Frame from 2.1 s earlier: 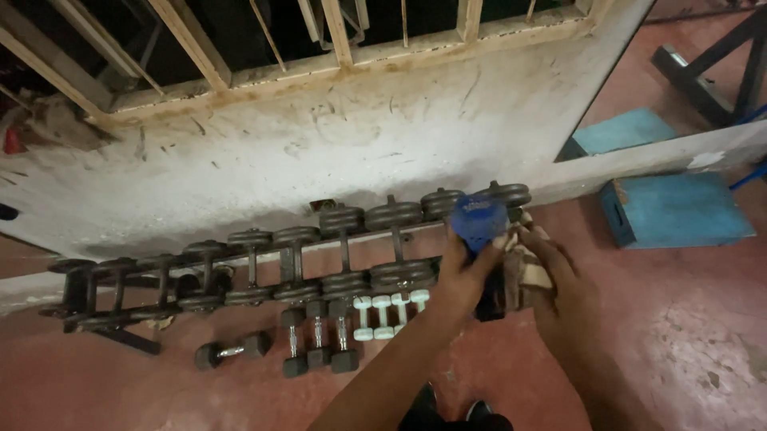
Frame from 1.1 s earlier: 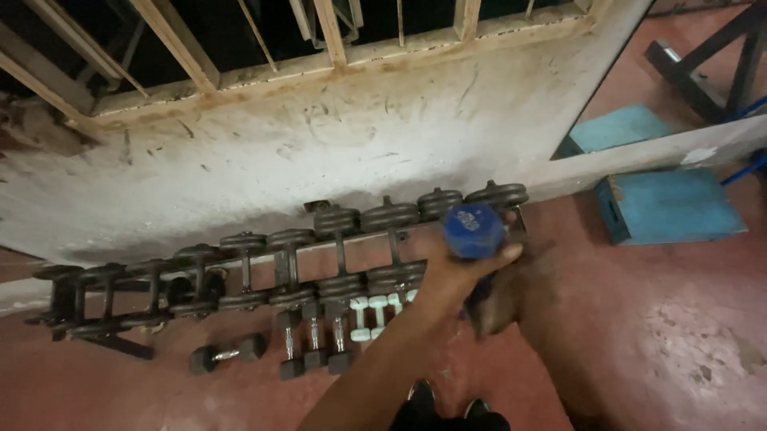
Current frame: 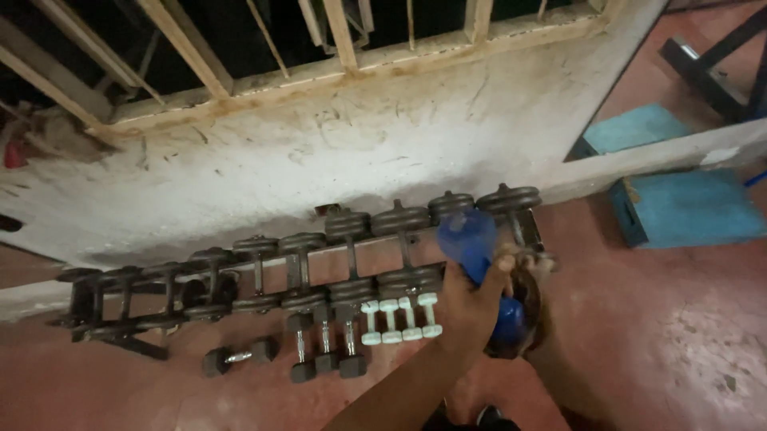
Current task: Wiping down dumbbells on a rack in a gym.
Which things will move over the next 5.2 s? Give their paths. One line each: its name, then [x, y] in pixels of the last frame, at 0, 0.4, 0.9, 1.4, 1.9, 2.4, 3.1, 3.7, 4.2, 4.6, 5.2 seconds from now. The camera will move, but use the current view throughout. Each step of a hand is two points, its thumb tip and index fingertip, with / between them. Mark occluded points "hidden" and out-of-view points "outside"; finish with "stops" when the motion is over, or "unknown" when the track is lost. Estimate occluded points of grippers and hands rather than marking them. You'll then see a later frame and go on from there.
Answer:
blue dumbbell: [483, 269] [450, 272] [455, 272] [465, 292] [446, 279] [558, 258] [536, 251] [486, 270] [473, 306] [471, 314] [468, 305]
beige and brown striped cloth: [525, 305] [523, 281] [543, 283] [524, 268] [489, 311] [540, 302] [532, 320] [504, 311] [499, 316] [497, 332] [483, 329]
left hand: [504, 261]/[494, 258] [470, 258]/[473, 265] [480, 265]/[476, 255] [477, 276]/[482, 264] [460, 271]/[462, 257] [523, 274]/[519, 263] [517, 279]/[497, 268] [486, 278]/[483, 268] [479, 306]/[478, 292] [477, 310]/[477, 300] [473, 293]/[455, 289]
right hand: [506, 288]/[507, 288] [496, 281]/[495, 278] [543, 277]/[534, 272] [526, 278]/[518, 282] [480, 335]/[486, 265] [539, 297]/[508, 291] [522, 328]/[519, 330] [494, 318]/[493, 314] [493, 326]/[490, 313] [491, 331]/[487, 320] [477, 338]/[477, 325]

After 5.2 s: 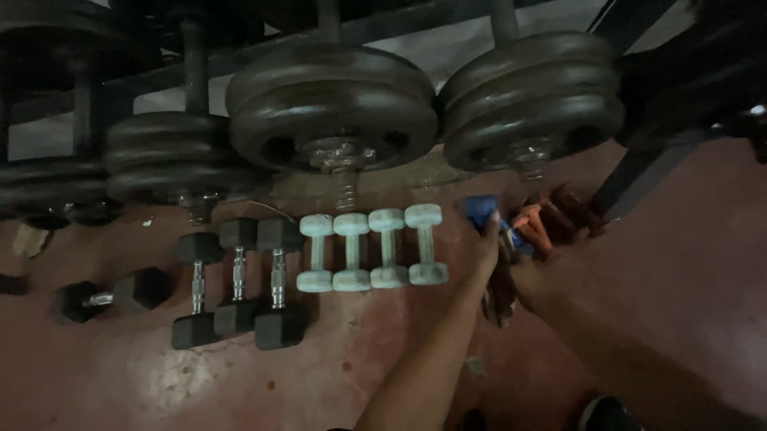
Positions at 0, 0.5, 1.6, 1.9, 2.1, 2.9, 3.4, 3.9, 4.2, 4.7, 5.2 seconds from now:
blue dumbbell: [485, 227] [456, 229] [446, 241] stops
blue dumbbell: [515, 237] [515, 237] [477, 229] [477, 230] [477, 233] [477, 238] [487, 244] [491, 244] [486, 244] [478, 244] [466, 252]
beige and brown striped cloth: [501, 281] [471, 275] [481, 244] [486, 244] [486, 248] [496, 265] [543, 219] [507, 231] [473, 229] [497, 221] [487, 230]
left hand: [495, 215]/[461, 209] [485, 242]/[455, 229] [480, 249]/[470, 239] [486, 247]/[469, 240] [493, 245]/[474, 232] [484, 230]/[466, 221] [502, 227]/[484, 227] [487, 255]/[478, 236] [480, 251]/[477, 234] [475, 221]/[462, 212] [473, 223]/[454, 212]
right hand: [489, 295]/[491, 274] [486, 255]/[460, 241] [482, 255]/[492, 225] [488, 259]/[495, 228] [486, 267]/[498, 234] [486, 267]/[487, 245] [566, 214]/[547, 210] [497, 202]/[487, 213] [482, 220]/[483, 206] [503, 208]/[506, 217] [495, 203]/[501, 202]

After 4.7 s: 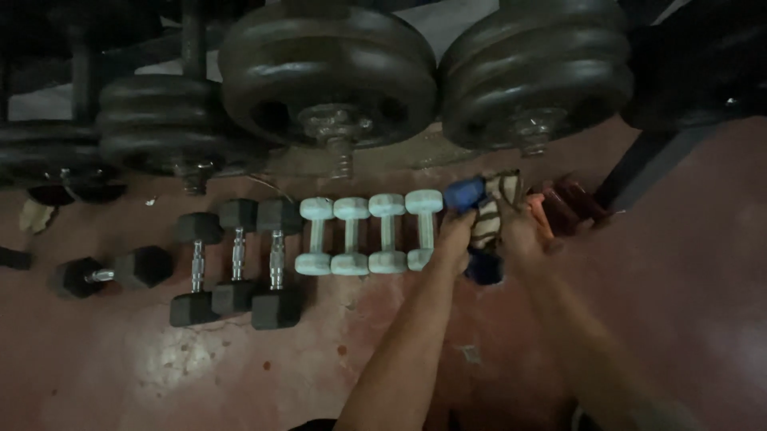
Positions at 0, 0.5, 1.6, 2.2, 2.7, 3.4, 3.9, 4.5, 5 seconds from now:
blue dumbbell: [475, 230] [464, 238] [459, 169] [420, 81] outside [328, 6] [349, 80] [289, 105] [334, 112]
beige and brown striped cloth: [496, 212] [485, 219] [505, 138] outside outside [441, 19] [447, 32] [530, 39] [461, 38]
left hand: [473, 209]/[461, 203] [471, 210]/[453, 201] [487, 181]/[447, 132] [375, 33]/[352, 30] [369, 45]/outside [333, 5]/outside [411, 29]/[383, 48] [150, 55]/[233, 54] [197, 51]/[276, 52]
right hand: [502, 198]/[506, 208] [493, 190]/[500, 191] [504, 152]/[492, 93] [424, 80]/outside [464, 52]/outside [424, 80]/[432, 0] [450, 49]/[442, 23] [437, 83]/[436, 7] outside/[460, 11]

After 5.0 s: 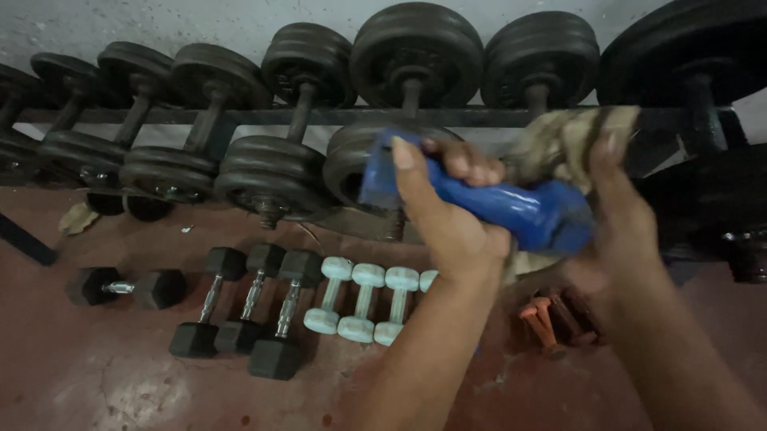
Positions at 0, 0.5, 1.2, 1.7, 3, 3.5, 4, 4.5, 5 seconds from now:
blue dumbbell: [479, 200] [551, 188] [490, 146] [496, 255] [435, 195] [488, 275] [509, 329] [500, 297] [486, 281]
beige and brown striped cloth: [563, 162] [703, 142] [528, 190] [575, 214] [527, 166] [513, 233] [496, 287] [513, 315] [498, 316]
left hand: [405, 150]/[443, 154] [569, 182]/[531, 148] [566, 205]/[529, 159] [567, 266]/[570, 200] [472, 199]/[463, 180] [514, 282]/[504, 254] [485, 305]/[501, 299] [501, 318]/[492, 317] [487, 309]/[492, 317]
right hand: [608, 139]/[562, 141] [732, 144]/[697, 154] [497, 215]/[497, 163] [532, 256]/[543, 163] [509, 207]/[516, 179] [503, 251]/[504, 209] [500, 297]/[503, 277] [502, 309]/[517, 302] [485, 309]/[491, 304]

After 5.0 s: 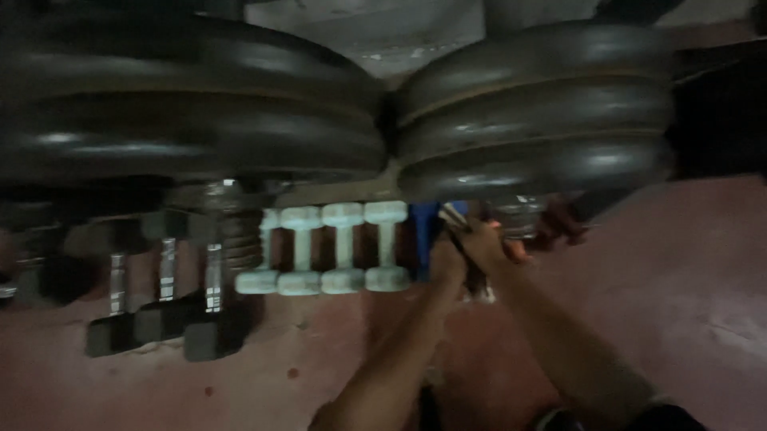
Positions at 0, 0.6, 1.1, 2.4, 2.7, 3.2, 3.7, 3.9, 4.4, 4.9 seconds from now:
blue dumbbell: [454, 227] [449, 229] [493, 258] stops
beige and brown striped cloth: [467, 233] [483, 232] [494, 226] [528, 93] outside outside outside outside outside outside
small orange dumbbell: [509, 243] [489, 228] [473, 215] hidden outside hidden hidden hidden hidden hidden
left hand: [456, 230]/[461, 238] [465, 238]/[452, 215] [479, 208]/[469, 212] [571, 170]/[537, 140] [598, 58]/outside outside [645, 10]/outside outside outside outside
right hand: [454, 228]/[460, 222] [494, 250]/[500, 217] [490, 206]/[487, 200] [525, 130]/[564, 63] outside outside outside outside outside outside

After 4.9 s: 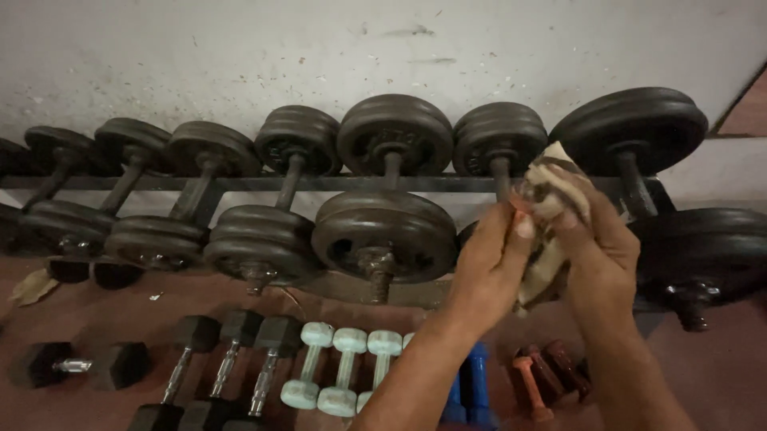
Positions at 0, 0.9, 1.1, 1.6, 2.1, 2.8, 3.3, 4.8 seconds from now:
beige and brown striped cloth: [551, 215] [500, 212] [486, 218] [530, 292] [537, 287] [514, 309] [535, 306] [541, 230]
small orange dumbbell: [521, 221] [469, 211] [449, 205] [485, 248] [477, 231] [472, 229] [470, 242] [495, 267]
left hand: [531, 223]/[529, 198] [484, 208]/[486, 204] [459, 209]/[461, 195] [447, 200]/[482, 194] [443, 201]/[474, 191] [435, 202]/[459, 181] [450, 197]/[464, 206] [466, 206]/[506, 203]
right hand: [564, 211]/[558, 173] [502, 219]/[503, 169] [487, 233]/[479, 189] [513, 264]/[498, 240] [558, 282]/[525, 267] [527, 297]/[500, 292] [529, 292]/[501, 277] [550, 215]/[564, 213]

